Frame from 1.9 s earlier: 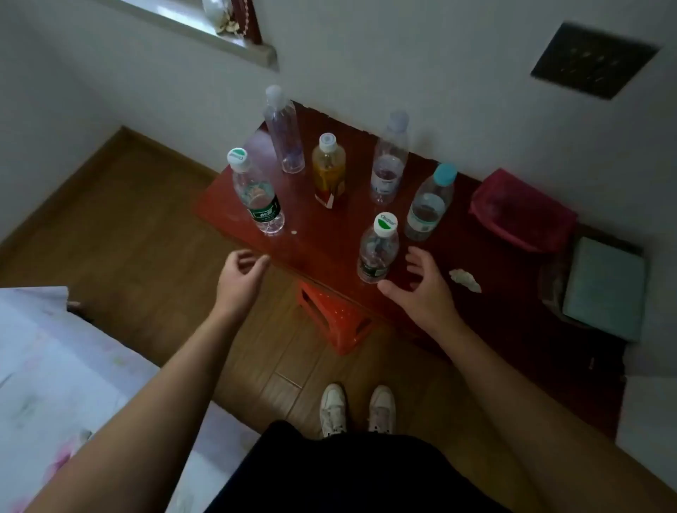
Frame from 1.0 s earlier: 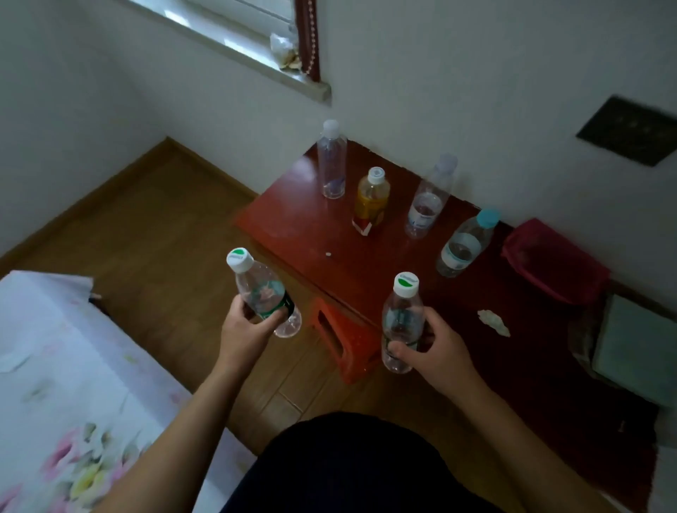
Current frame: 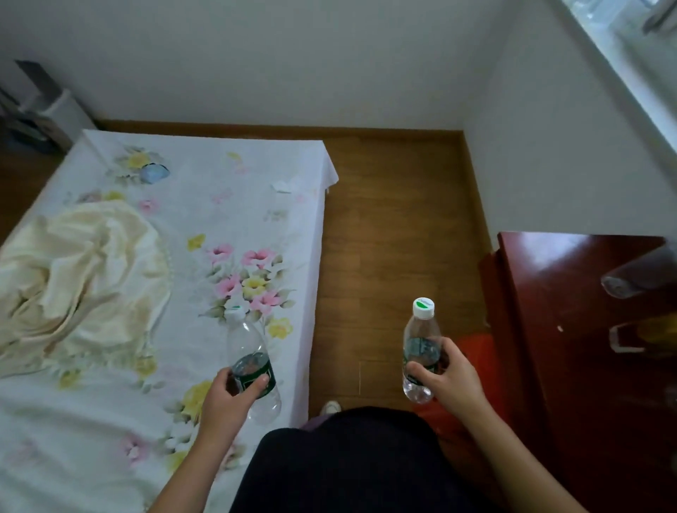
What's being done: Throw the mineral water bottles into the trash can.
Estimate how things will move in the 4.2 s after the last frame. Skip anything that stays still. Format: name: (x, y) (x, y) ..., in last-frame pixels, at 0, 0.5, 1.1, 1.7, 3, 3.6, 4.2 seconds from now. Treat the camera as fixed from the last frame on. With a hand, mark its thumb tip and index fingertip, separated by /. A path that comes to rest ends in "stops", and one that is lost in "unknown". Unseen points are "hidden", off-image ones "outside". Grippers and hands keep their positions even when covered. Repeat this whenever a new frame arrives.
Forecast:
clear water bottle with green label: (252, 365) (330, 229) (308, 142) (336, 45) (224, 7) (164, 10) (61, 13)
clear water bottle with green label: (421, 352) (466, 281) (417, 110) (428, 54) outside outside outside
left hand: (268, 377)/(250, 369) (339, 247)/(326, 240) (317, 153)/(306, 155) (343, 56)/(333, 57) (235, 8)/(223, 27) (175, 7)/(171, 34) (77, 17)/(66, 29)
right hand: (405, 369)/(420, 346) (449, 289)/(465, 280) (408, 117)/(416, 114) (419, 53)/(428, 62) outside outside outside

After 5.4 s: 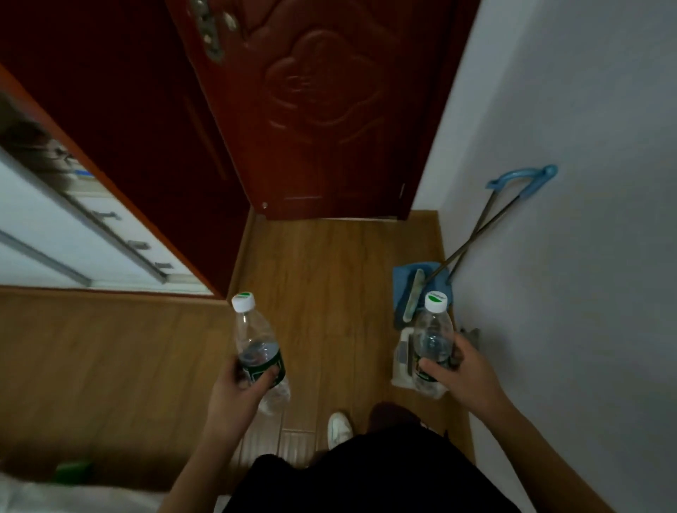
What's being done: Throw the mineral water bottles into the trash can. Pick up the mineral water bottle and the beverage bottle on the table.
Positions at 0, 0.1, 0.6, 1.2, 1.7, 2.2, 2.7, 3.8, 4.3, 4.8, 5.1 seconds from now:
clear water bottle with green label: (259, 354) (270, 318) (293, 210) (390, 179) (444, 234) (445, 302) (440, 339) hidden hidden hidden hidden
clear water bottle with green label: (433, 347) (438, 334) (414, 238) (455, 260) (462, 316) (452, 346) (448, 363) hidden hidden hidden hidden
left hand: (275, 372)/(260, 355) (284, 335)/(269, 318) (302, 223)/(287, 212) (384, 193)/(389, 182) (434, 246)/(442, 237) (439, 307)/(448, 300) (430, 345)/(444, 338) (434, 294)/(428, 297) (453, 335)/(442, 335) (486, 408)/(473, 406) outside
right hand: (418, 364)/(430, 339) (423, 350)/(435, 330) (398, 245)/(414, 239) (435, 255)/(458, 263) (445, 305)/(461, 319) (441, 336)/(452, 350) (436, 353)/(446, 367) (401, 384)/(400, 396) (330, 433)/(329, 440) outside outside

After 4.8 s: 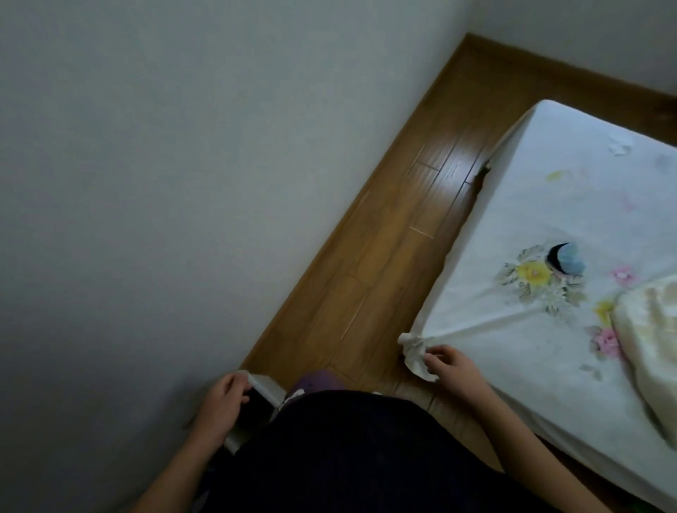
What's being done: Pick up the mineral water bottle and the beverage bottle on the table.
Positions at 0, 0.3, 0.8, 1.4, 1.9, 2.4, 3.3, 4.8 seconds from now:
left hand: (243, 377)/(252, 385) (269, 289)/(274, 298) (367, 145)/(368, 155) (388, 85)/(391, 92) outside/(470, 8) outside outside outside
right hand: (423, 353)/(423, 352) (429, 264)/(428, 265) (484, 236)/(483, 243) (519, 55)/(517, 63) (562, 52)/(560, 59) (594, 13)/(591, 22) (671, 18)/(667, 22) outside

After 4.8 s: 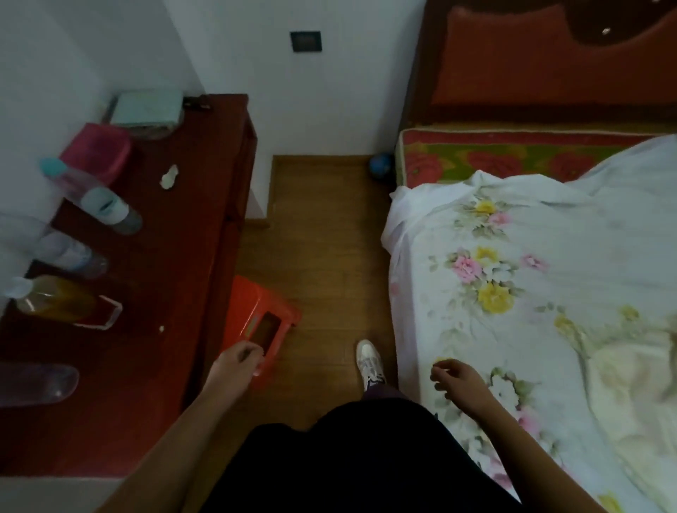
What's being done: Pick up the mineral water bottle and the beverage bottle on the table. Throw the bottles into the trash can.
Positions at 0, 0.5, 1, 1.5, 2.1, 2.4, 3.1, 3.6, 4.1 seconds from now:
clear ribbed bottle with white cap: (32, 384) (32, 384) (32, 384) (5, 389) (7, 414) (68, 487) outside outside outside
amber tea beverage bottle: (64, 301) (64, 301) (64, 301) (63, 301) (91, 296) (141, 302) (210, 504) outside outside
left hand: (261, 349)/(266, 354) (187, 386)/(195, 384) (49, 407)/(43, 417) (31, 372)/outside (21, 388)/outside (81, 447)/(56, 482) outside outside outside
right hand: (433, 373)/(431, 375) (300, 257)/(300, 260) (137, 274)/(139, 269) (38, 321)/(35, 284) (63, 317)/(58, 284) (126, 318)/(105, 298) (233, 510)/outside outside outside

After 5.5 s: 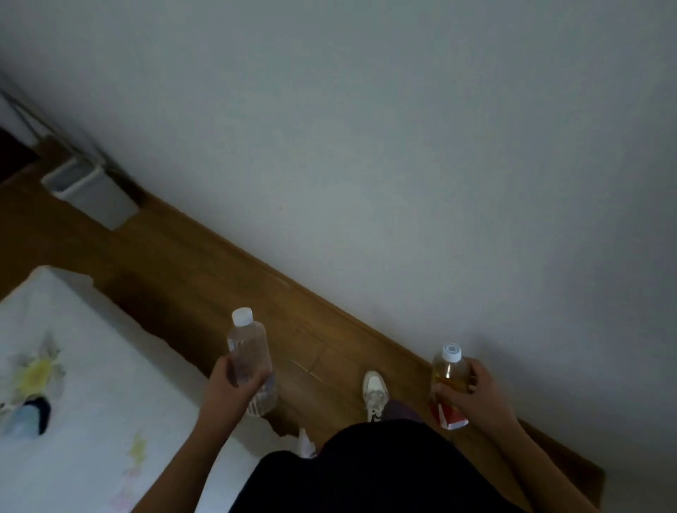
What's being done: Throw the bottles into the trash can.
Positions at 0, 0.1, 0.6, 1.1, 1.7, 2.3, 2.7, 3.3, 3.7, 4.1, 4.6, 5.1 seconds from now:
clear ribbed bottle with white cap: (252, 363) (235, 369) (153, 415) (65, 294) outside outside outside outside outside (3, 160) (26, 181) (37, 173)
amber tea beverage bottle: (451, 387) (420, 343) (257, 256) (203, 202) (29, 158) (2, 125) outside outside outside (16, 153) (58, 166) (66, 177)
left hand: (270, 373)/(250, 360) (253, 368)/(233, 361) (159, 384)/(135, 407) (53, 266)/(34, 278) outside outside outside outside outside outside (2, 162)/(11, 161) (15, 155)/(24, 153)
right hand: (432, 390)/(451, 365) (405, 348)/(416, 325) (240, 263)/(242, 243) (183, 204)/(189, 192) (1, 155)/(14, 150) outside outside outside outside outside/(16, 143) (40, 158)/(60, 157) (52, 171)/(58, 172)

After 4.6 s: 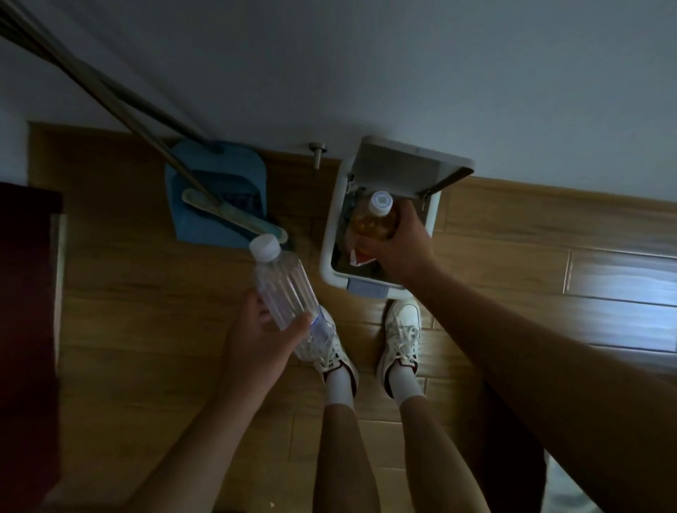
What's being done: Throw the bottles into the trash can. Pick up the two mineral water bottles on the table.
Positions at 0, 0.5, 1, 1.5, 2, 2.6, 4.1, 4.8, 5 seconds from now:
clear ribbed bottle with white cap: (292, 299) (290, 264) (353, 229) (388, 236) (388, 236) (388, 236) hidden hidden hidden
left hand: (311, 318)/(283, 290) (314, 273)/(287, 247) (389, 245)/(349, 200) (362, 274)/(357, 277) (332, 368)/(329, 369) outside outside outside outside
right hand: (355, 238)/(381, 204) (388, 252)/(388, 244) (437, 305)/(434, 298) (448, 305)/(444, 309) (594, 396)/(577, 394) outside outside outside outside

